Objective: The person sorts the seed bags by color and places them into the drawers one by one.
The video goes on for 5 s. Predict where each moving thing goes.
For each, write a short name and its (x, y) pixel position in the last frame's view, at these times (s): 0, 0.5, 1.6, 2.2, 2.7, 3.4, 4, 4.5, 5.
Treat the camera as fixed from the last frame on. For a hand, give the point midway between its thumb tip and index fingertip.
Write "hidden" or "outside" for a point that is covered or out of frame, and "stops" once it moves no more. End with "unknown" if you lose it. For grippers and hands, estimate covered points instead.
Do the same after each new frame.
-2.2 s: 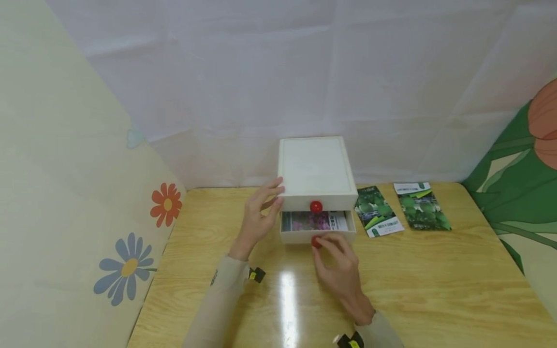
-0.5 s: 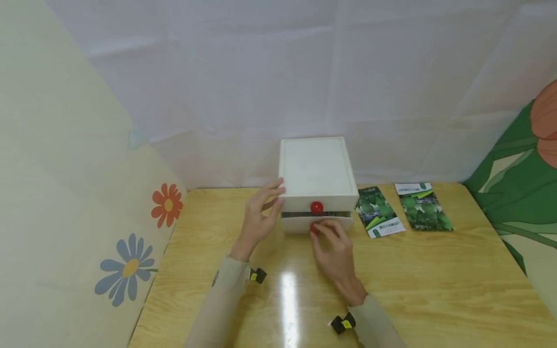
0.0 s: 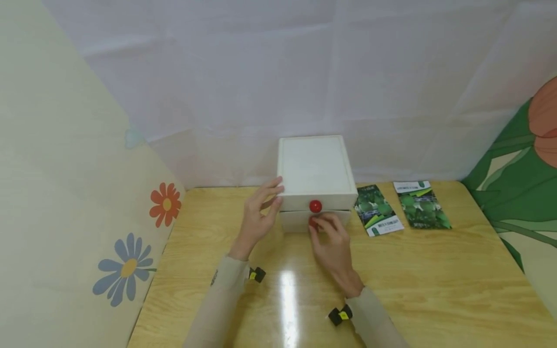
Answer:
right hand: (314, 225) (314, 223) (317, 234) (314, 234) (315, 234) (314, 235) (315, 238) (316, 245) (317, 253)

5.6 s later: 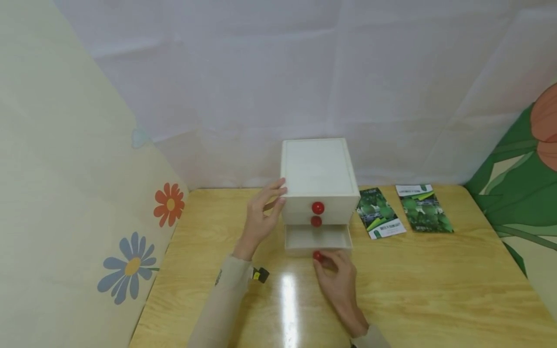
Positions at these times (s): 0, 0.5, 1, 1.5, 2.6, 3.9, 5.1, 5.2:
white drawer with red knob: (318, 241) (318, 241) (318, 244) (319, 250) (319, 259) stops
left hand: (288, 195) (287, 196) (288, 196) (287, 196) (287, 196) (287, 196) (298, 230) (303, 233)
right hand: (319, 261) (319, 263) (319, 270) (320, 280) (319, 300) (332, 294) (382, 245) (385, 241)

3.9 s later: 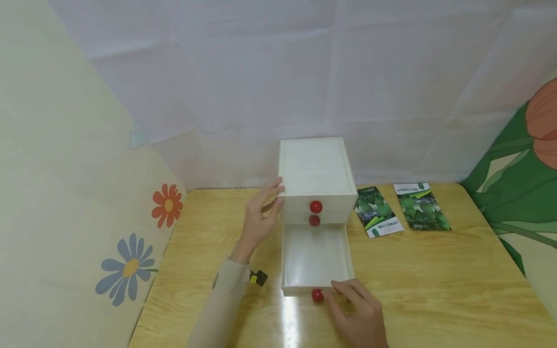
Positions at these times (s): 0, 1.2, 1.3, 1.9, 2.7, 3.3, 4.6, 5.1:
left hand: (285, 196) (296, 229) (301, 232) (320, 243) (341, 251) (349, 253) (374, 248) (380, 243)
right hand: (330, 293) (380, 244) (383, 240) (397, 228) (401, 226) (400, 229) (401, 229) (395, 227)

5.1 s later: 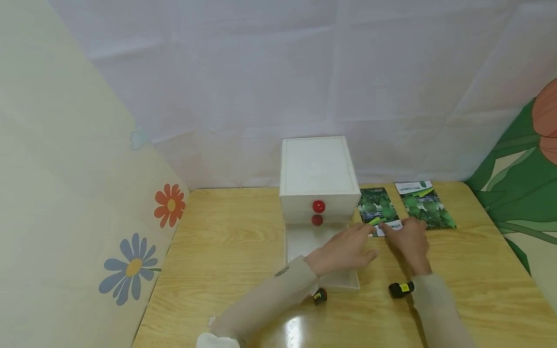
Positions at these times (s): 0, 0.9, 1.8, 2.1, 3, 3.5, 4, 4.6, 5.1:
green seed bag: (379, 212) (395, 224) (415, 248) (417, 254) (422, 259) (416, 258) (407, 257) (392, 258) (380, 259)
left hand: (383, 243) (385, 225) (387, 223) (388, 228) (390, 244) (383, 248) (373, 248) (358, 252) (348, 256)
right hand: (399, 227) (430, 228) (451, 249) (449, 251) (460, 251) unknown

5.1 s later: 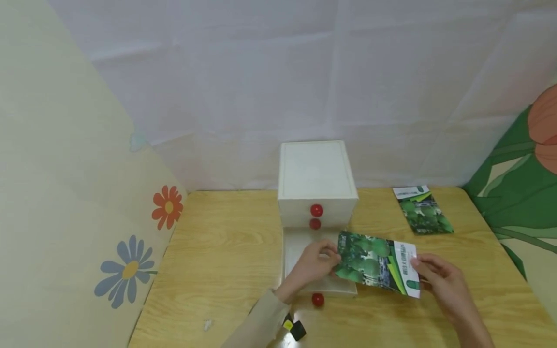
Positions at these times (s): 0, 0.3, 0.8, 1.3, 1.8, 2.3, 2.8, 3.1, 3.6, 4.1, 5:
green seed bag: (377, 263) (371, 262) (358, 263) (343, 261) (331, 259) (324, 256) (318, 253) (317, 251) (317, 246) (317, 243) (316, 240)
left hand: (345, 260) (339, 261) (326, 262) (312, 262) (301, 261) (294, 260) (288, 258) (287, 257) (288, 256) (289, 253) (287, 249)
right hand: (415, 261) (408, 260) (394, 260) (382, 269) (368, 273) (361, 272) (354, 266) (353, 262) (352, 254) stops

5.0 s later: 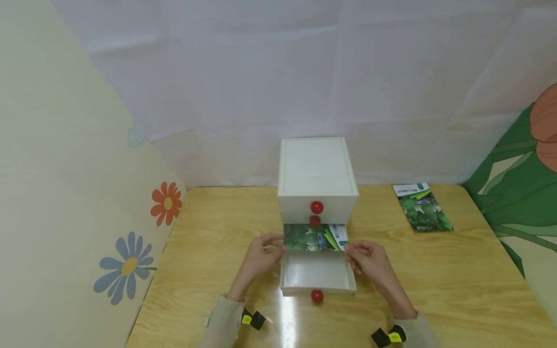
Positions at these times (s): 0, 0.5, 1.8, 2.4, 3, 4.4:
left hand: (287, 246) (287, 246) (288, 245) (293, 244) (312, 247) (345, 254)
right hand: (349, 249) (349, 248) (352, 249) (374, 240) (403, 232) (430, 221)

